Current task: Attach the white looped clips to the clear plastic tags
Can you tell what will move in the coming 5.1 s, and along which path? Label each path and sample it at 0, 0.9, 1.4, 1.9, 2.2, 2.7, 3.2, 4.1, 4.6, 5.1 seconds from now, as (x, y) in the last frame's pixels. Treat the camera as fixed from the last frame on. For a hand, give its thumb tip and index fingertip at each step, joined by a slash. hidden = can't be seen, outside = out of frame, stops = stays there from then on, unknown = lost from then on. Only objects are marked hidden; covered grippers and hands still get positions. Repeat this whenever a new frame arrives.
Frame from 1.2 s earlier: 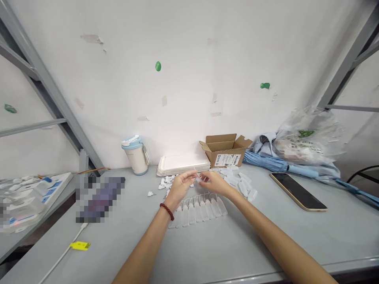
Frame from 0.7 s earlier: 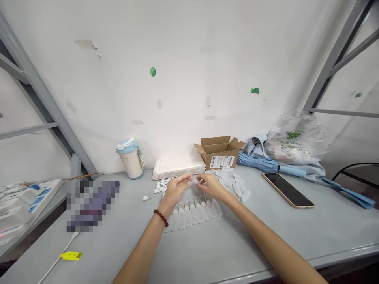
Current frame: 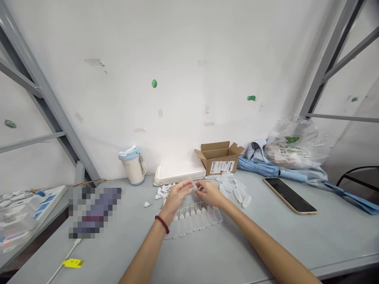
clear plastic tag: (198, 186) (196, 193) (195, 193) (194, 193) (194, 190) (205, 189) (208, 192) (205, 191) (215, 198) (222, 210)
white looped clip: (194, 182) (195, 186) (194, 186) (192, 187) (192, 185) (203, 182) hidden hidden hidden hidden
left hand: (193, 189)/(194, 182) (194, 197)/(200, 186) (193, 199)/(200, 199) (193, 190)/(193, 192) (193, 189)/(196, 190) (202, 196)/(201, 183) (208, 202)/(211, 188) (206, 198)/(207, 186) (220, 202)/(216, 191) (225, 216)/(222, 203)
right hand: (197, 191)/(196, 190) (198, 192)/(195, 192) (198, 192)/(196, 194) (193, 192)/(195, 194) (193, 190)/(197, 194) (203, 191)/(209, 193) (206, 192)/(213, 197) (202, 193)/(201, 186) (213, 191)/(217, 195) (225, 206)/(229, 211)

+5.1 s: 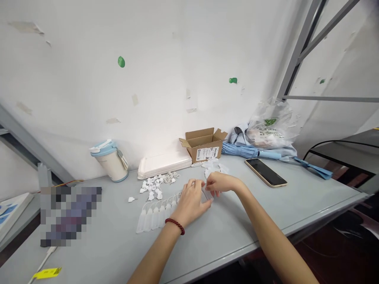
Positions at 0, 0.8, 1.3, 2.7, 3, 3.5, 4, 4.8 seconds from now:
white looped clip: hidden hidden hidden hidden hidden hidden (161, 177) (173, 176)
left hand: (209, 199)/(206, 188) (210, 202)/(206, 187) (209, 203)/(206, 187) (171, 186)/(179, 185) (156, 180)/(162, 174) (159, 184)/(164, 183) (160, 177)/(164, 177) (174, 174)/(178, 173)
right hand: (209, 190)/(213, 194) (208, 189)/(207, 192) (208, 189)/(208, 192) (207, 176)/(207, 172) (206, 177)/(207, 176) (206, 177)/(207, 176) (205, 175)/(206, 174) (189, 179)/(188, 176)

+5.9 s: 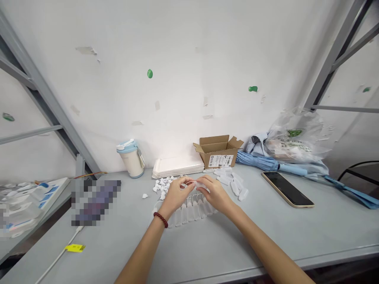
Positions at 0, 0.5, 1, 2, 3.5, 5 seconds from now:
clear plastic tag: (199, 185) (198, 185) (198, 184) (225, 184) (221, 195) (221, 197)
white looped clip: (189, 182) (192, 182) (195, 181) (218, 177) (216, 187) (217, 188)
left hand: (195, 183)/(198, 183) (193, 179)/(194, 187) (195, 181)/(196, 186) (169, 193)/(170, 194) (182, 223)/(178, 192) (209, 219)/(201, 192)
right hand: (198, 187)/(194, 183) (197, 186)/(193, 181) (196, 183)/(195, 182) (219, 178)/(221, 183) (219, 189)/(219, 194) (218, 189)/(219, 195)

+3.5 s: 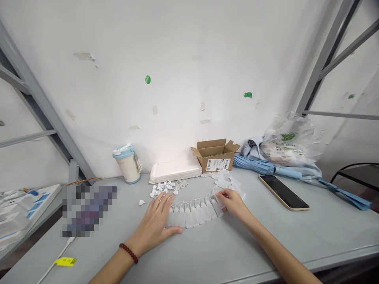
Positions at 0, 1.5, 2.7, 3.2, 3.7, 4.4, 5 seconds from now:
clear plastic tag: (220, 200) (220, 202) (220, 200) (219, 199) (161, 240) (145, 259) (138, 257)
white looped clip: (214, 192) (215, 193) (214, 191) (214, 189) (191, 208) (152, 241) (147, 238)
left hand: (180, 230)/(176, 197) (208, 225)/(199, 197) (175, 226)/(167, 198) (174, 233)/(168, 199) (169, 251)/(165, 225) (137, 273)/(152, 241) (129, 273)/(147, 242)
right hand: (217, 193)/(217, 199) (216, 193)/(218, 199) (217, 194)/(218, 199) (215, 189)/(216, 195) (163, 231)/(162, 237) (156, 249)/(153, 247) (151, 266)/(146, 252)

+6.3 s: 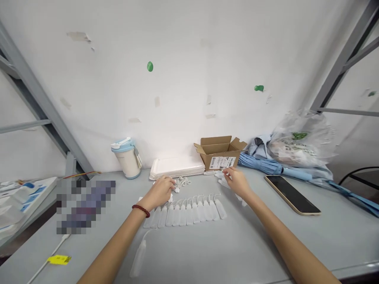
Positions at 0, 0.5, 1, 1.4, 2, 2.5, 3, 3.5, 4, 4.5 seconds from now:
clear plastic tag: (226, 174) (213, 171) (213, 171) (187, 188) (186, 191) (186, 192) (186, 191) (186, 196) (189, 196) (188, 198)
white looped clip: (175, 184) (170, 181) (172, 183) (175, 186) (178, 189) (179, 189) (179, 189) (182, 193) (187, 185) (189, 188)
left hand: (168, 188)/(176, 193) (167, 183)/(176, 182) (174, 183)/(175, 184) (178, 186)/(179, 185) (178, 190)/(178, 189) (179, 190)/(179, 188) (180, 188)/(180, 192) (184, 189)/(180, 197) (185, 192)/(186, 188) (191, 204)/(193, 191)
right hand: (226, 175)/(222, 174) (215, 173)/(209, 171) (215, 172)/(210, 171) (194, 187)/(188, 183) (193, 192)/(187, 188) (194, 193)/(185, 189) (194, 191)/(187, 188) (187, 200)/(181, 192) (189, 190)/(182, 190) (187, 191)/(183, 197)

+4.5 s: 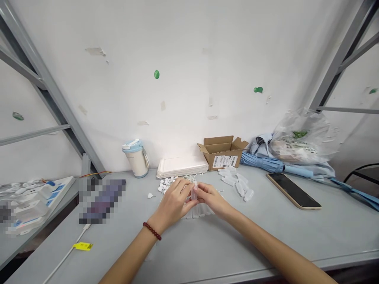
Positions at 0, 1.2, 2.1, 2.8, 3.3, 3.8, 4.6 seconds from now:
clear plastic tag: (194, 193) (171, 243) (159, 250) (159, 249) (161, 245) stops
white looped clip: (194, 184) (175, 227) (164, 231) (163, 231) (164, 228) stops
left hand: (196, 199)/(198, 187) (169, 251)/(177, 226) (144, 268)/(157, 230) (145, 264)/(158, 232) (146, 262)/(160, 231) (149, 263)/(161, 230) (184, 184)/(189, 183)
right hand: (193, 187)/(190, 192) (176, 236)/(179, 244) (160, 275)/(169, 243) (161, 268)/(167, 243) (162, 261)/(167, 240) (165, 261)/(169, 243) (230, 171)/(225, 170)

